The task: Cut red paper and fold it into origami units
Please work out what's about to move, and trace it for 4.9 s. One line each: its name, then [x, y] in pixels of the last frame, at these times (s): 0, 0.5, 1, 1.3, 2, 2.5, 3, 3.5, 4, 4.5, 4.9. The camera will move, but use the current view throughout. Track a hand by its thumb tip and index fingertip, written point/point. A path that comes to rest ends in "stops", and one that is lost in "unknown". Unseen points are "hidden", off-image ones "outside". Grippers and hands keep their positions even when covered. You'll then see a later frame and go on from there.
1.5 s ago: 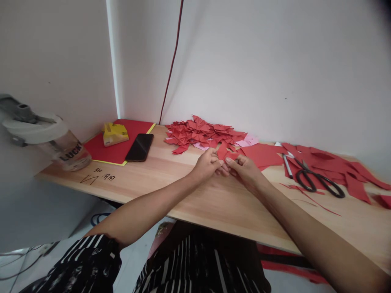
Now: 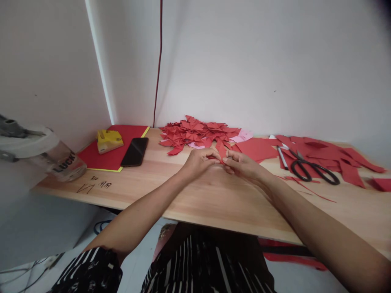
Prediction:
left hand: [219, 161]/[221, 162] [219, 161]/[216, 162] [215, 160]/[212, 162] [214, 160]/[212, 163] [218, 160]/[211, 153] [218, 158]/[213, 155] [219, 158]/[212, 163] [219, 156]/[207, 163] [217, 156]/[205, 162] [217, 157]/[205, 162] [217, 158]/[209, 166]
right hand: [222, 158]/[229, 163] [218, 161]/[226, 165] [216, 164]/[223, 166] [214, 165]/[223, 166] [217, 163]/[223, 167] [215, 163]/[220, 168] [216, 161]/[221, 170] [216, 162]/[219, 171] [216, 163]/[219, 171] stops

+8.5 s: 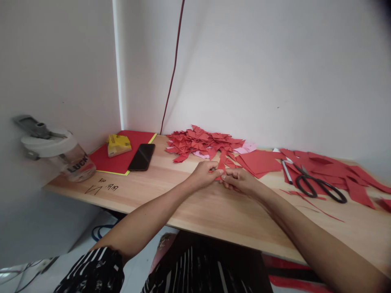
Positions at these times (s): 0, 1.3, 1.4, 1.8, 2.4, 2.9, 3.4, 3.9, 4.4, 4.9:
left hand: [223, 171]/[213, 175] [222, 169]/[221, 163] [224, 168]/[221, 161] [225, 167]/[215, 173] [222, 170]/[209, 173] [223, 169]/[211, 174] stops

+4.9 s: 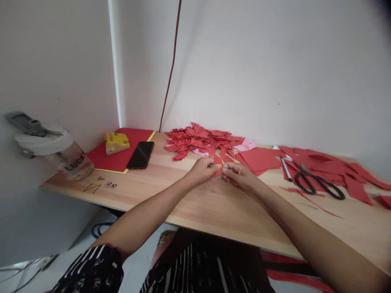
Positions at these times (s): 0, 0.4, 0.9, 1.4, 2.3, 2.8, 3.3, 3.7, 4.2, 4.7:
folded red origami piece: [218, 165] [218, 166] [218, 166] [219, 163] [226, 162] [222, 160] [223, 165] [220, 160] [221, 163] [224, 160]
left hand: [221, 166]/[212, 172] [222, 167]/[214, 173] [223, 166]/[215, 171] [221, 159]/[211, 166] [228, 168]/[220, 169] [226, 166]/[218, 166] [220, 162]/[218, 162] [216, 157]/[210, 155] [219, 160]/[216, 158] [222, 164]/[221, 158]
right hand: [221, 168]/[226, 176] [221, 170]/[226, 177] [221, 167]/[226, 176] [225, 165]/[227, 172] [223, 169]/[221, 176] [225, 166]/[224, 166] [225, 166]/[231, 171] [226, 164]/[232, 165] [224, 166]/[225, 164] [226, 163]/[228, 160]

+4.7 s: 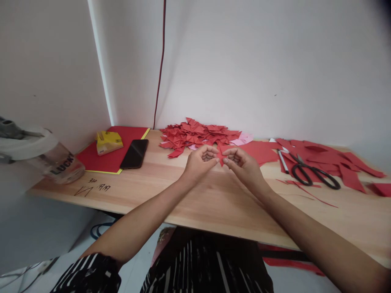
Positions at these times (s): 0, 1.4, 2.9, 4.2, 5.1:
folded red origami piece: [221, 156] [222, 155] [220, 156] [221, 153] [210, 149]
left hand: [219, 160]/[217, 154] [221, 157]/[222, 156] [217, 157]/[219, 160] [217, 154]/[217, 155] [208, 154]/[209, 156]
right hand: [223, 158]/[225, 155] [225, 158]/[224, 157] [223, 159]/[223, 159] [226, 158]/[225, 156] [211, 151]/[212, 157]

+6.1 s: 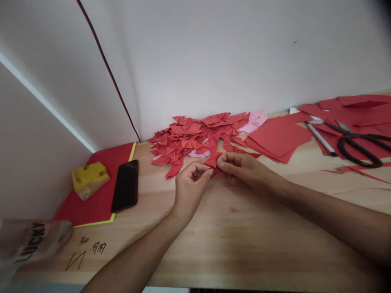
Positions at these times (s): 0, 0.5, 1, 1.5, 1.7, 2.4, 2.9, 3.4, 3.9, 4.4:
folded red origami piece: [214, 162] [212, 162] [212, 162] [212, 162] [212, 165] [210, 166] stops
left hand: [212, 171]/[211, 173] [210, 170]/[211, 173] [212, 170]/[204, 170] [213, 169]/[207, 170] [212, 173]/[211, 180] [214, 173]/[210, 183] [214, 175]/[212, 184] [212, 175]/[209, 183] [209, 172]/[205, 178] [212, 176]/[214, 180]
right hand: [217, 165]/[222, 169] [216, 171]/[220, 173] [215, 171]/[220, 173] [217, 170]/[221, 173] [218, 174]/[221, 176] [216, 174]/[222, 177] [218, 173]/[222, 175] [219, 174]/[222, 176] [217, 174]/[215, 172] [217, 171]/[220, 174]

